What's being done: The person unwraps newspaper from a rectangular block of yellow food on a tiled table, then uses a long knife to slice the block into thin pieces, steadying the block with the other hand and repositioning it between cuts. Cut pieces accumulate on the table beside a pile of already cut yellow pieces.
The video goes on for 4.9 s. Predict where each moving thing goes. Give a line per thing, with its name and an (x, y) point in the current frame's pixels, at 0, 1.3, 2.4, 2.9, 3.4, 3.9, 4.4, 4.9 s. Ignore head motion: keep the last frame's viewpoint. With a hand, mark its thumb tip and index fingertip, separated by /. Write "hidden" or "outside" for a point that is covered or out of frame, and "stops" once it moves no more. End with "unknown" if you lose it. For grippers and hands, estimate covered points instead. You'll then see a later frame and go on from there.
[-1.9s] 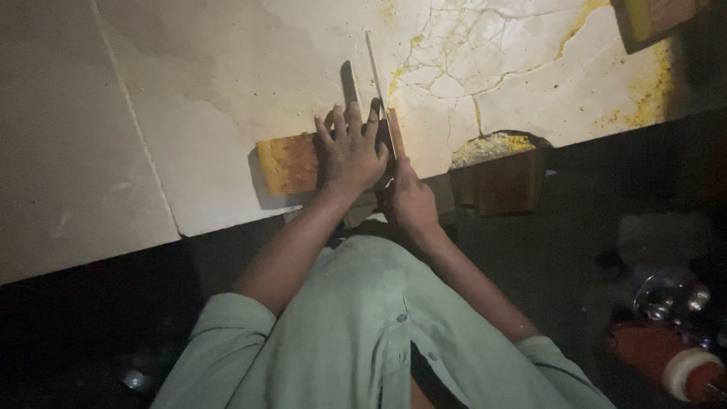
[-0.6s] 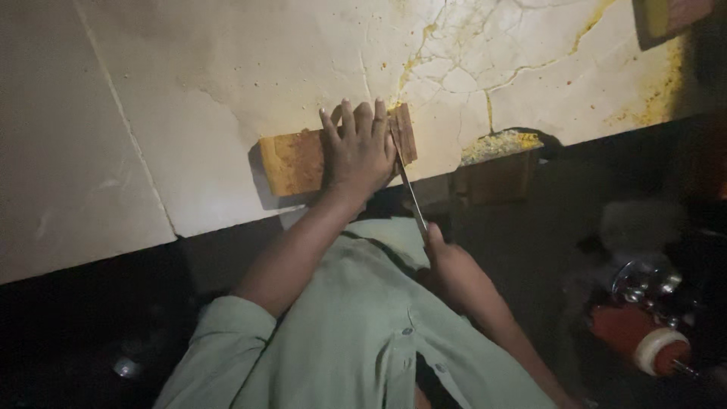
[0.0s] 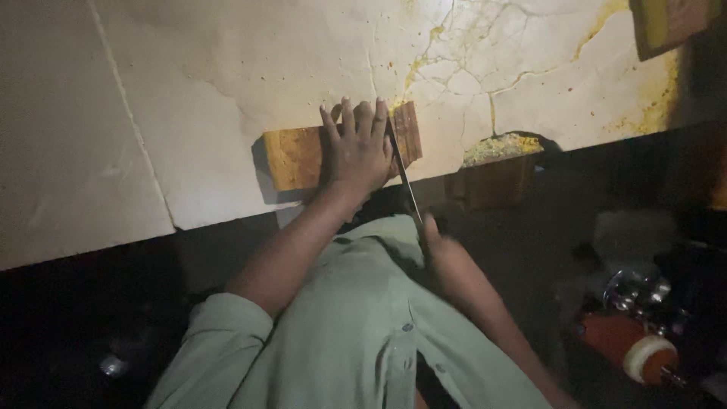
long knife: (406, 185) (376, 115) (377, 141) (393, 192) (360, 140) (354, 100) (366, 163) (375, 199)
left hand: (385, 141)/(376, 100) (369, 137)/(363, 99) (366, 139)/(353, 100) (360, 141)/(346, 102) (353, 138)/(342, 102) (347, 133)/(335, 95) (350, 139)/(333, 100) (346, 142)/(331, 102)
right hand: (419, 232)/(420, 203) (385, 207)/(402, 156) (396, 214)/(401, 173) (404, 244)/(410, 225) (366, 223)/(378, 176) (360, 182)/(373, 147) (380, 230)/(385, 198) (374, 228)/(367, 231)

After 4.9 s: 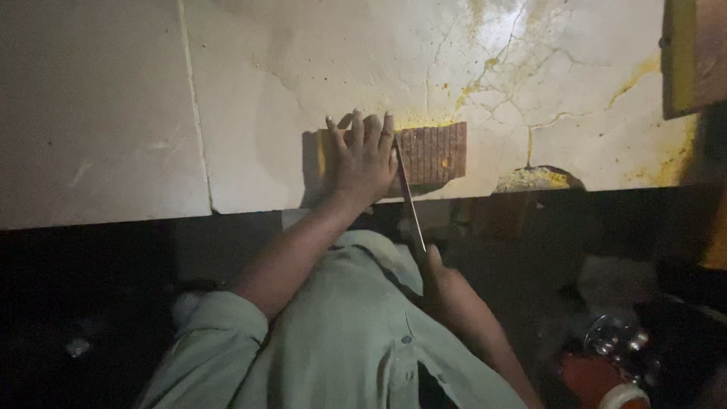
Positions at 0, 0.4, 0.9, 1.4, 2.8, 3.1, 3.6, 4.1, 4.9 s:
long knife: (412, 211) (393, 113) (393, 162) (401, 203) (388, 194) (377, 139) (379, 190) (374, 200) (368, 195)
left hand: (393, 153)/(386, 114) (383, 145)/(381, 108) (386, 151)/(378, 111) (380, 152)/(373, 112) (373, 151)/(365, 111) (367, 147)/(360, 109) (362, 153)/(355, 113) (355, 150)/(349, 111) (353, 148)/(344, 109)
right hand: (410, 240)/(397, 242) (385, 196)/(401, 165) (397, 234)/(410, 198) (391, 248)/(397, 247) (381, 264)/(396, 216) (372, 220)/(386, 180) (387, 265)/(394, 227) (369, 245)/(378, 220) (373, 231)/(369, 251)

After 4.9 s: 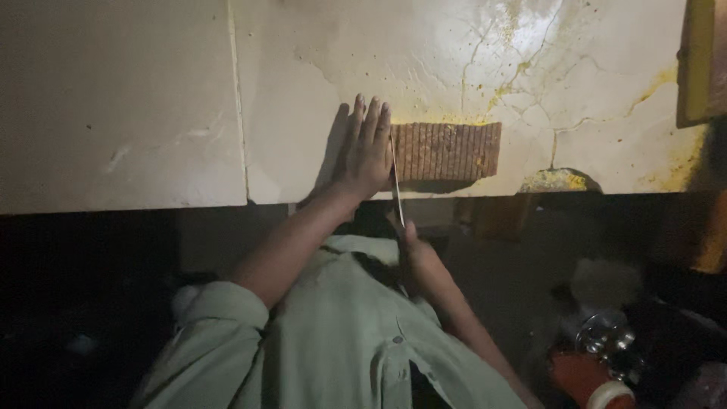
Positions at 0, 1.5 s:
long knife: (398, 191) (378, 128)
left hand: (388, 144)/(383, 105) (373, 143)/(369, 101)
right hand: (404, 226)/(395, 245) (383, 180)/(378, 190)

